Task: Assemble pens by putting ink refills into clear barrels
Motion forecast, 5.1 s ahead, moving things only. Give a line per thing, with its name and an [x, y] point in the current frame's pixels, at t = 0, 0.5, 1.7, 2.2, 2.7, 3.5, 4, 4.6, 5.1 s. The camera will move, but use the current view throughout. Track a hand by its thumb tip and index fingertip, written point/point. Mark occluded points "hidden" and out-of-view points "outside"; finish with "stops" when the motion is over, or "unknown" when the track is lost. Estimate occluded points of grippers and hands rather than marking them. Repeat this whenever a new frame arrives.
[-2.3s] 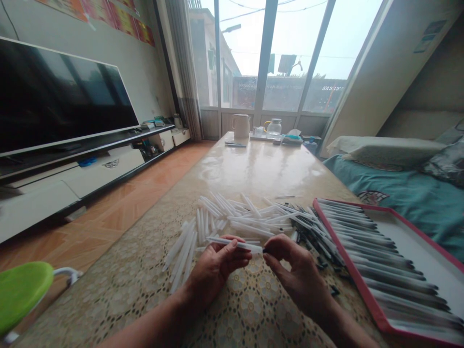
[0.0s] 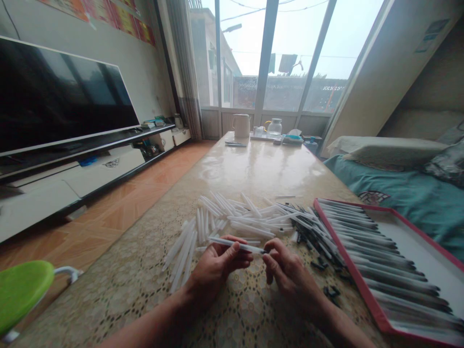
clear pen barrel: [237, 246] [237, 246] [260, 235] [260, 235] [255, 246] [262, 241] [273, 228] [274, 229] [271, 234]
left hand: [241, 245]/[245, 245] [243, 246]/[247, 246] [218, 237]/[229, 228] [220, 234]/[224, 235] [230, 234]/[229, 232] [203, 175]/[201, 177] [221, 202]/[225, 202] [238, 234]/[245, 244] [248, 281]/[250, 279]
right hand: [265, 253]/[264, 260] [265, 253]/[266, 269] [272, 249]/[270, 257] [272, 250]/[271, 258] [275, 261]/[272, 261] [274, 250]/[272, 254] [284, 242]/[282, 243] [284, 241]/[280, 242] [283, 246]/[280, 247]

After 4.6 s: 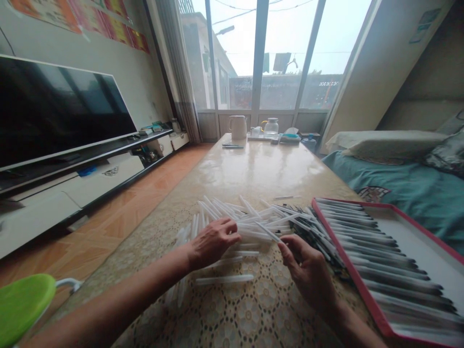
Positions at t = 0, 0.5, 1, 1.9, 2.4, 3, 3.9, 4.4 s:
clear pen barrel: [270, 233] [267, 239] [262, 249] [253, 258] [254, 260] [259, 271] hidden hidden
clear pen cap: hidden hidden [229, 243] [234, 253] hidden hidden hidden hidden
left hand: [234, 239]/[243, 249] [245, 290]/[247, 286] [228, 242]/[227, 240] [236, 250]/[237, 250] [242, 255]/[241, 256] [248, 270]/[247, 269] [249, 258]/[247, 250] [250, 258]/[249, 256]
right hand: [280, 245]/[277, 246] [279, 251]/[277, 252] [275, 260]/[274, 265] [270, 267]/[269, 269] [267, 266]/[271, 275] [269, 271]/[278, 295] unknown

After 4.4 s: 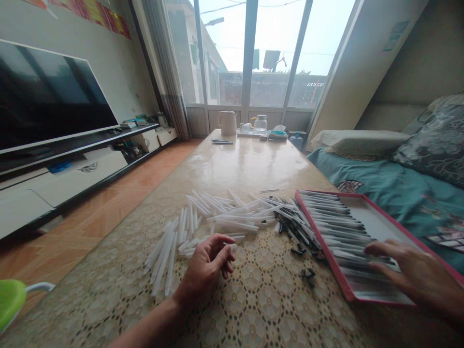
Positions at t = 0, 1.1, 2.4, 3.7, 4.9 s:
clear pen barrel: hidden [220, 243] [207, 235] [215, 239] [220, 242]
left hand: [235, 246]/[235, 244] [227, 239]/[233, 240] [213, 235]/[212, 234] [218, 240]/[216, 237] [227, 242]/[226, 240]

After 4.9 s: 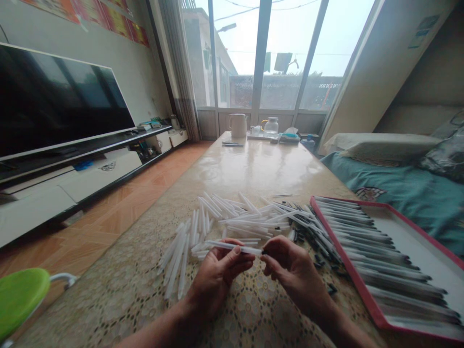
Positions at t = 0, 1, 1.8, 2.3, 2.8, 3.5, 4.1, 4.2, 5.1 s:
clear pen barrel: [234, 247] [235, 248] [236, 248] [236, 249] [235, 248] [249, 240] [258, 231] [258, 231] [253, 245]
left hand: [242, 248]/[240, 245] [243, 250]/[242, 248] [243, 249]/[242, 248] [244, 250]/[244, 249] [244, 250]/[244, 248] [238, 252]/[238, 243] [207, 242]/[208, 244] [208, 241]/[209, 243] [230, 238]/[228, 233]
right hand: [262, 257]/[265, 258] [263, 254]/[263, 266] [263, 254]/[264, 264] [264, 252]/[267, 271] [263, 253]/[265, 269] [265, 254]/[262, 259] [271, 247]/[269, 248] [271, 247]/[268, 247] [278, 258]/[273, 257]

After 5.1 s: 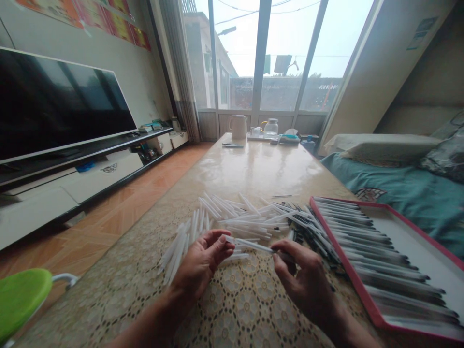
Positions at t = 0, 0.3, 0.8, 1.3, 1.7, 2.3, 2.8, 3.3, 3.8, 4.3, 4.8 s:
clear pen barrel: [252, 245] [252, 245] [251, 254] [255, 262] [293, 219] [392, 282] hidden hidden hidden hidden hidden
clear pen barrel: hidden hidden hidden hidden hidden hidden hidden [246, 231] [231, 246] [229, 243] [224, 240]
clear pen cap: [228, 238] [230, 239] [238, 250] hidden hidden hidden hidden hidden hidden hidden hidden
left hand: [230, 237]/[227, 233] [231, 238]/[229, 237] [238, 247]/[237, 248] [245, 257]/[244, 258] [241, 245]/[240, 236] [245, 248]/[244, 244] [246, 251]/[246, 251] [252, 263]/[254, 264] [242, 246]/[245, 241] [233, 238]/[238, 244] [231, 239]/[228, 238]
right hand: [276, 257]/[272, 257] [275, 258]/[270, 259] [264, 262]/[267, 269] [263, 265]/[269, 287] [300, 229]/[292, 227] [403, 289]/[404, 282] [348, 249]/[344, 251] [273, 239]/[269, 239] [265, 247]/[264, 251] [312, 239]/[311, 241] [304, 236]/[304, 239]

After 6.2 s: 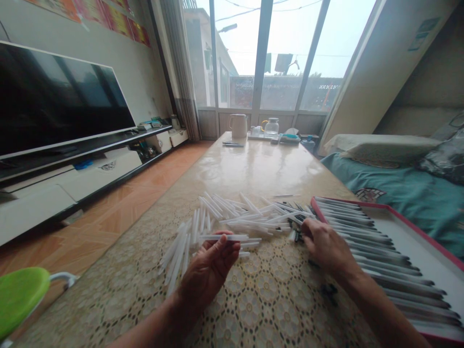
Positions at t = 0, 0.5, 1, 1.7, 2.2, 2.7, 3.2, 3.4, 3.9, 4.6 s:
clear pen barrel: [224, 237] [230, 244] [232, 243] [232, 245] [232, 246] [232, 246] [232, 246] [232, 246] [232, 246] [249, 232]
left hand: [227, 238]/[226, 234] [238, 245]/[236, 242] [238, 245]/[236, 241] [239, 246]/[239, 243] [241, 246]/[241, 244] [241, 248]/[241, 245] [241, 247]/[241, 244] [241, 248]/[241, 244] [241, 248]/[241, 245] [240, 252]/[244, 243]
right hand: [308, 234]/[304, 235] [299, 238]/[293, 233] [259, 250]/[261, 248] [257, 245]/[258, 256] [259, 245]/[262, 262] [259, 245]/[262, 263] [257, 249]/[260, 259] [259, 245]/[262, 264] [256, 249]/[259, 262] [262, 243]/[262, 252]

